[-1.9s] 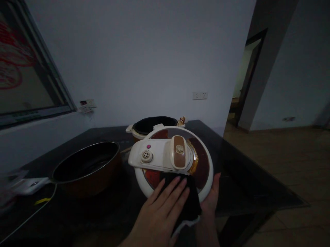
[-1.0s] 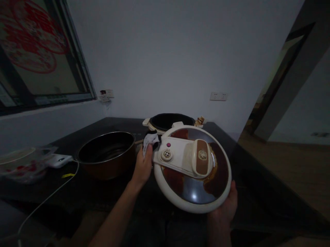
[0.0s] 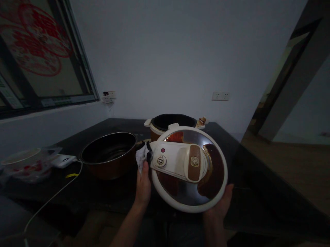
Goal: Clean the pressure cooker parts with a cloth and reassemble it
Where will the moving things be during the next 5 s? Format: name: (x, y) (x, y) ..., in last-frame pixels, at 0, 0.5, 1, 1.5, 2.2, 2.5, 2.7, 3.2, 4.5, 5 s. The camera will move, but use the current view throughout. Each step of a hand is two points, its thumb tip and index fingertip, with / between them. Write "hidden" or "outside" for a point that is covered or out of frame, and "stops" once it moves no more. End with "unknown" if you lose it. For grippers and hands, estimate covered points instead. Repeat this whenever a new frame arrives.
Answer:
black and grey cloth: (143, 155) (148, 150) (161, 150) (177, 149) (178, 160) (170, 169) (161, 173) (170, 147) (193, 143) (186, 169)
left hand: (143, 163)/(145, 153) (148, 156)/(151, 147) (160, 158)/(162, 142) (177, 154)/(187, 152) (183, 180)/(190, 163) (169, 183)/(177, 166) (163, 184)/(166, 167) (176, 160)/(179, 144) (202, 146)/(206, 140) (196, 189)/(196, 165)
right hand: (229, 181)/(217, 171) (223, 180)/(217, 171) stops

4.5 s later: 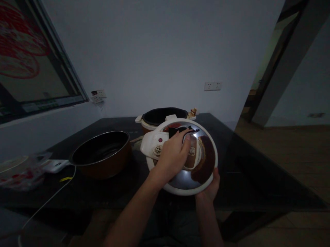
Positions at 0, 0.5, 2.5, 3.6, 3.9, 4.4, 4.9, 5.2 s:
black and grey cloth: (181, 134) (175, 160) (196, 181) (185, 143) (193, 139) (212, 149) (207, 154) (200, 155)
left hand: (189, 135)/(194, 130) (186, 178)/(183, 155) (191, 199)/(200, 176) (183, 151)/(183, 139) (196, 131)/(196, 138) (216, 143)/(207, 145) (214, 150)/(208, 148) (197, 164)/(210, 154)
right hand: (213, 166)/(207, 159) (213, 167)/(205, 160) (211, 167)/(200, 162) (212, 166)/(205, 160) stops

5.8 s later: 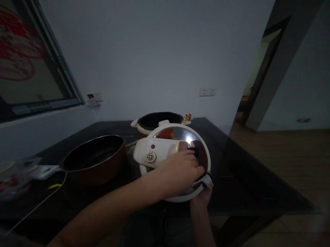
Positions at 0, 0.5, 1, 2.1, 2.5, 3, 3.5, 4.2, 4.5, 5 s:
black and grey cloth: (200, 180) (186, 169) (186, 144) (189, 159) (193, 148) (180, 178) (159, 172) (136, 139) (151, 148) (139, 163)
left hand: (197, 175)/(197, 174) (169, 180)/(184, 155) (184, 151)/(184, 128) (185, 171)/(191, 146) (197, 156)/(196, 139) (181, 190)/(192, 182) (149, 180)/(165, 163) (140, 141)/(141, 130) (157, 157)/(164, 146) (143, 178)/(147, 163)
right hand: (206, 171)/(201, 169) (206, 170)/(197, 163) (206, 170)/(200, 164) (206, 170)/(201, 164) (206, 169)/(202, 162) (206, 172)/(197, 164) (206, 171)/(201, 165) (205, 171)/(201, 164) (206, 171)/(202, 165) (203, 173)/(198, 165)

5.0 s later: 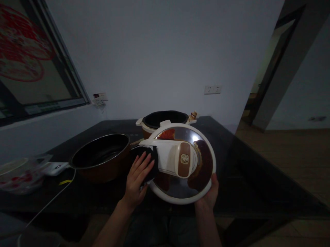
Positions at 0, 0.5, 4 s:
pressure cooker lid: (179, 163) (179, 162) (180, 192)
black and grey cloth: (144, 162) (138, 144) (139, 198)
left hand: (148, 178)/(153, 163) (139, 147)/(140, 142) (156, 210)/(162, 203)
right hand: (210, 173)/(204, 165) (210, 172)/(205, 165) (225, 222)/(199, 197)

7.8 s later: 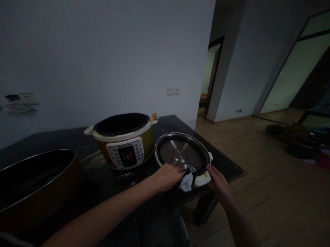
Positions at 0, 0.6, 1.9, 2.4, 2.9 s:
black and grey cloth: hidden (181, 173) (133, 178) (128, 162) hidden
right hand: (207, 166)/(205, 164) (201, 163)/(202, 160) (137, 179)/(143, 168) (136, 165)/(134, 163) unknown

